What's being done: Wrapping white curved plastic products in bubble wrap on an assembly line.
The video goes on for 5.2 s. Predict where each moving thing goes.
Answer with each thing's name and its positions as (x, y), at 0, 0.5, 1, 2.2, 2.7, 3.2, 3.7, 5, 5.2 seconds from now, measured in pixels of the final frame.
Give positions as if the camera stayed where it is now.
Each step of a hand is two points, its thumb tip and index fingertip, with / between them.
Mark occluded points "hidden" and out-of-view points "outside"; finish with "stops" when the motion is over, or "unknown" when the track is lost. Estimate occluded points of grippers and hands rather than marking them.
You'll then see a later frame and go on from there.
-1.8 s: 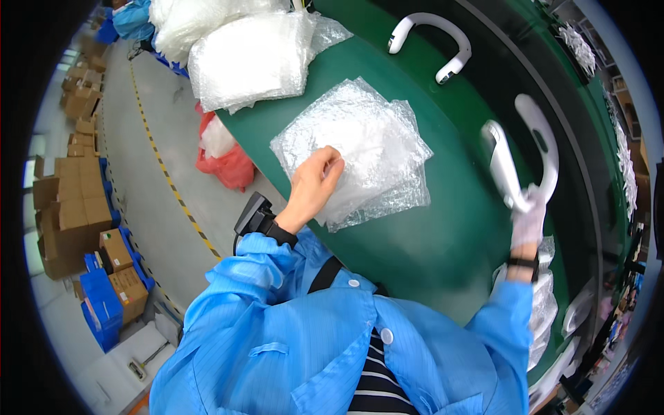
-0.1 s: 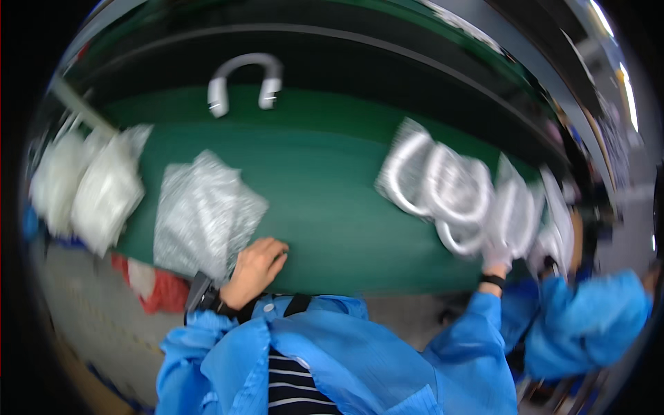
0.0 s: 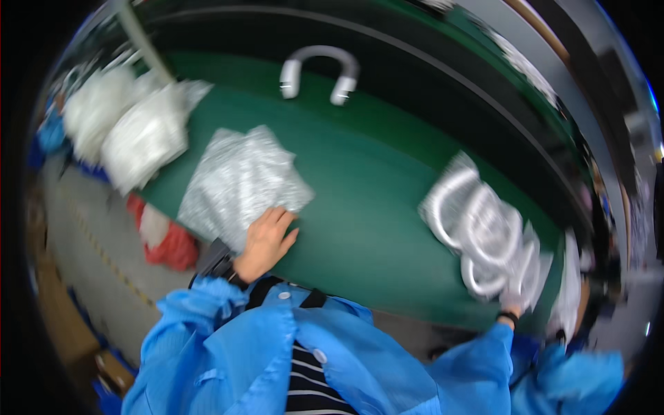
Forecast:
white U-shaped plastic device: (527, 270) hidden hidden (506, 282) hidden hidden hidden hidden hidden
white U-shaped plastic device: (320, 71) (320, 71) (343, 77) (294, 225) (273, 217) (369, 210) (442, 251) (522, 263) (522, 263)
clear bubble wrap bag: (529, 266) hidden hidden (507, 278) hidden hidden hidden hidden hidden
clear bubble wrap bag: (247, 187) (247, 187) (247, 187) (241, 189) (239, 195) (336, 170) (427, 245) (521, 264) (521, 264)
clear bubble wrap bag: hidden hidden hidden hidden hidden (308, 219) (308, 219) (172, 184) (171, 182)
left hand: (294, 231)/(293, 220) (381, 347)/(403, 311) (268, 211)/(260, 199) (238, 204)/(236, 203) (261, 209)/(259, 207) (322, 237)/(324, 234) (399, 322)/(406, 318) (209, 214)/(207, 202) (241, 222)/(243, 208)
right hand: (504, 284)/(512, 280) (440, 140)/(439, 144) (375, 77)/(380, 82) (327, 206)/(336, 211) (300, 207)/(305, 208) (385, 226)/(387, 229) (446, 279)/(444, 271) (228, 205)/(221, 184) (239, 202)/(223, 182)

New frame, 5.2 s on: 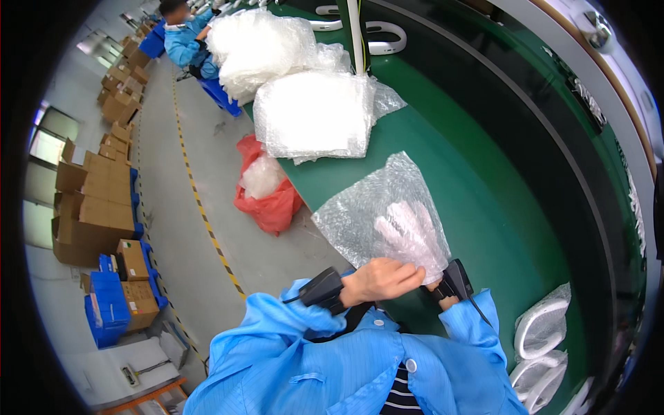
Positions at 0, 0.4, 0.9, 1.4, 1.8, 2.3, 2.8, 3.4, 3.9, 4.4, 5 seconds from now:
white U-shaped plastic device: (384, 38) (384, 38) (401, 46) (471, 94) (469, 292) (431, 263) (454, 272) (544, 350) (544, 342) hidden hidden
white U-shaped plastic device: (327, 19) (327, 19) (327, 19) (327, 19) (327, 19) (327, 19) (327, 19) (327, 19) (327, 19) (327, 19) (411, 58)
clear bubble wrap bag: (384, 216) (398, 180) (401, 212) (400, 191) (415, 199) (412, 225) (459, 274) (542, 347) (544, 340) hidden hidden
stack of bubble wrap bags: (314, 114) (314, 114) (314, 114) (314, 114) (314, 114) (314, 114) (314, 114) (314, 114) (314, 114) (316, 105) (283, 105)
left hand: (402, 266)/(415, 258) (407, 249)/(403, 241) (397, 263)/(398, 257) (396, 237)/(395, 233) (409, 212)/(408, 209) (415, 244)/(430, 235) (461, 319)/(485, 317) (439, 340)/(446, 338) (366, 208)/(370, 186) (311, 132)/(319, 113) (277, 113)/(264, 99)
right hand: (397, 237)/(394, 214) (419, 234)/(419, 224) (417, 55)/(427, 57) (499, 128)/(496, 132) (498, 296)/(495, 297) (433, 275)/(436, 281) (457, 297)/(459, 286) (528, 367)/(529, 356) (516, 355)/(498, 367) (418, 132)/(417, 145) (432, 69)/(436, 76)

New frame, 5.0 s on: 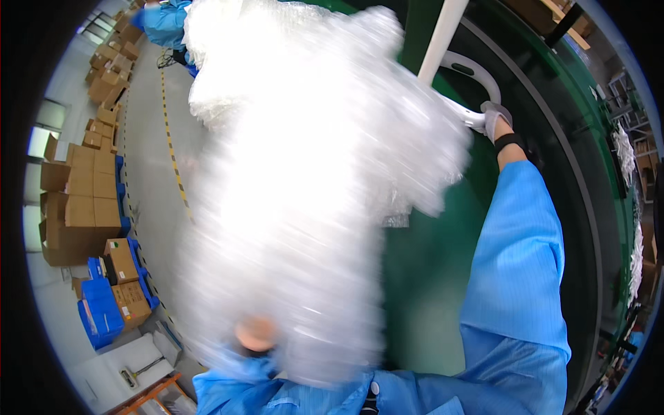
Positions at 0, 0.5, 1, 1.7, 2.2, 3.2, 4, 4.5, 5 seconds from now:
white U-shaped plastic device: (469, 91) (554, 288) (474, 408) (477, 402) (471, 399) (496, 366) (501, 355) (509, 354) (504, 410)
stack of bubble wrap bags: (301, 228) (421, 270) (425, 266) (418, 265) stops
clear bubble wrap bag: hidden hidden (441, 290) (490, 315) (475, 315) (494, 336) (511, 372) (515, 373) (505, 405)
left hand: (291, 253)/(266, 217) (435, 324)/(446, 297) (427, 261)/(408, 244) (460, 301)/(466, 288) (446, 295)/(440, 290) (448, 315)/(453, 316) (479, 351)/(485, 353) (472, 393)/(480, 395) (446, 382)/(452, 379)
right hand: (487, 108)/(487, 115) (551, 289)/(548, 290) (483, 387)/(485, 382) (477, 390)/(480, 387) (473, 386)/(478, 383) (473, 340)/(476, 343) (472, 334)/(476, 334) (466, 346)/(469, 339) (491, 409)/(495, 398)

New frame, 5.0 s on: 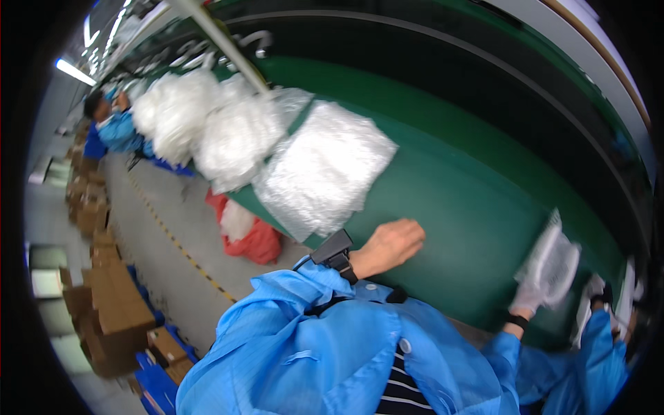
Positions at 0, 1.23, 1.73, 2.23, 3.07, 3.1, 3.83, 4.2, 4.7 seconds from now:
white U-shaped plastic device: (254, 44) (254, 44) (254, 44) (274, 42) (357, 206) (368, 217) (374, 201) (358, 179) (432, 187)
clear bubble wrap bag: hidden (302, 164) (309, 167) (310, 166) (309, 164) (308, 166) (308, 171) (322, 158) (429, 172)
left hand: (413, 245)/(414, 237) (334, 199)/(333, 188) (338, 204)/(335, 198) (345, 206)/(341, 198) (318, 182)/(316, 179) (316, 180)/(313, 177) (330, 194)/(327, 191) (363, 210)/(363, 210) (419, 233)/(428, 230)
right hand: (542, 278)/(535, 263) (353, 192)/(355, 180) (336, 86)/(340, 90) (310, 46)/(318, 47) (460, 185)/(459, 150) (466, 194)/(459, 161) (392, 225)/(400, 224) (380, 210)/(391, 208) (436, 225)/(443, 223)

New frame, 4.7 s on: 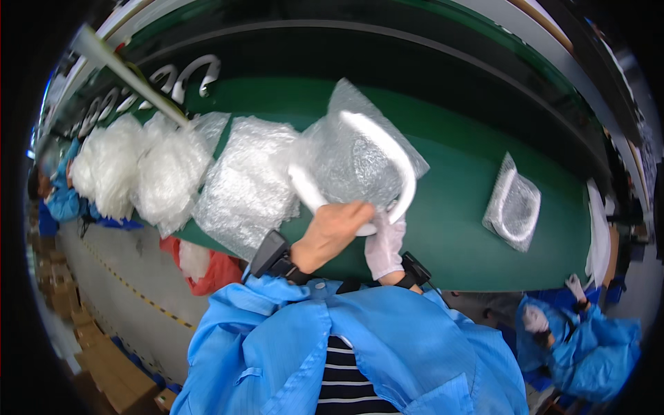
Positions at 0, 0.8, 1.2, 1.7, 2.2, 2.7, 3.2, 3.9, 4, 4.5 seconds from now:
white U-shaped plastic device: (361, 171) (483, 193) (464, 178) (464, 178) (464, 178) hidden hidden hidden hidden hidden
white U-shaped plastic device: (197, 77) (197, 77) (197, 77) (218, 81) (216, 78) (436, 34) (307, 181) (247, 207) (240, 213) (233, 222)
clear bubble wrap bag: (355, 158) (478, 191) (462, 176) (462, 176) (462, 176) hidden hidden hidden hidden hidden
clear bubble wrap bag: hidden hidden hidden hidden hidden hidden hidden (176, 200) (169, 206) (159, 229)
left hand: (361, 219)/(369, 213) (298, 201)/(288, 196) (271, 210)/(265, 207) (277, 230)/(267, 216) (256, 225)/(257, 224) (248, 210)/(245, 208) (231, 202)/(233, 201) (257, 208)/(255, 205) stops
right hand: (379, 206)/(386, 203) (492, 217)/(486, 214) (415, 169)/(415, 180) (249, 75)/(261, 71) (261, 100)/(268, 100) (404, 162)/(420, 123) (372, 185)/(367, 184) (310, 220)/(316, 218) (307, 222)/(313, 220) (308, 226)/(312, 221)

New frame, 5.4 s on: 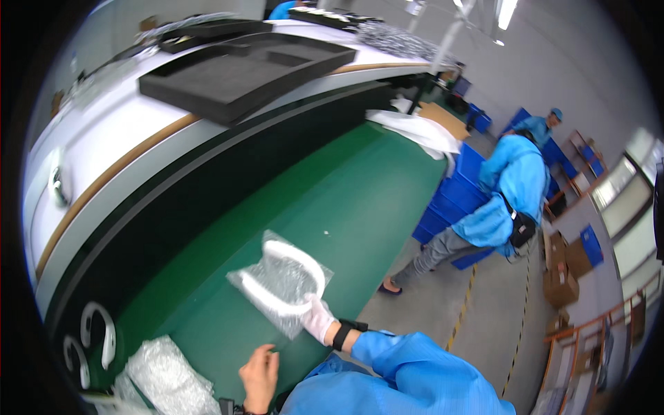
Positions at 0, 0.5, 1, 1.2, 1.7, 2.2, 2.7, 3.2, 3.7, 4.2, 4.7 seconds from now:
white U-shaped plastic device: (284, 278) (319, 238) (319, 238) (319, 238) (319, 238) (319, 238) (319, 238) (319, 238) (319, 238) hidden hidden
white U-shaped plastic device: (100, 334) (100, 334) (115, 313) (116, 300) (219, 325) (239, 367) (237, 374) (219, 372) (212, 385) (195, 361) (196, 413)
clear bubble wrap bag: (280, 282) (319, 235) (319, 235) (319, 235) (319, 235) (319, 235) (319, 235) (319, 235) (319, 235) hidden hidden
clear bubble wrap bag: hidden hidden hidden hidden (168, 387) (173, 398) (177, 402) (175, 403) (178, 412) (182, 403) (183, 404)
left hand: (270, 354)/(266, 347) (212, 392)/(195, 386) (216, 395)/(208, 394) (209, 396)/(203, 394) (202, 397)/(189, 387) (200, 414)/(197, 414) outside outside outside (203, 408)/(200, 411) (195, 412)/(189, 414)
right hand: (306, 295)/(300, 295) (258, 284)/(254, 294) (117, 300)/(120, 290) (119, 287)/(125, 286) (238, 304)/(234, 303) (248, 350)/(244, 345) (247, 360)/(244, 353) (235, 358)/(234, 355) (222, 365)/(224, 363) (203, 338)/(202, 341) outside

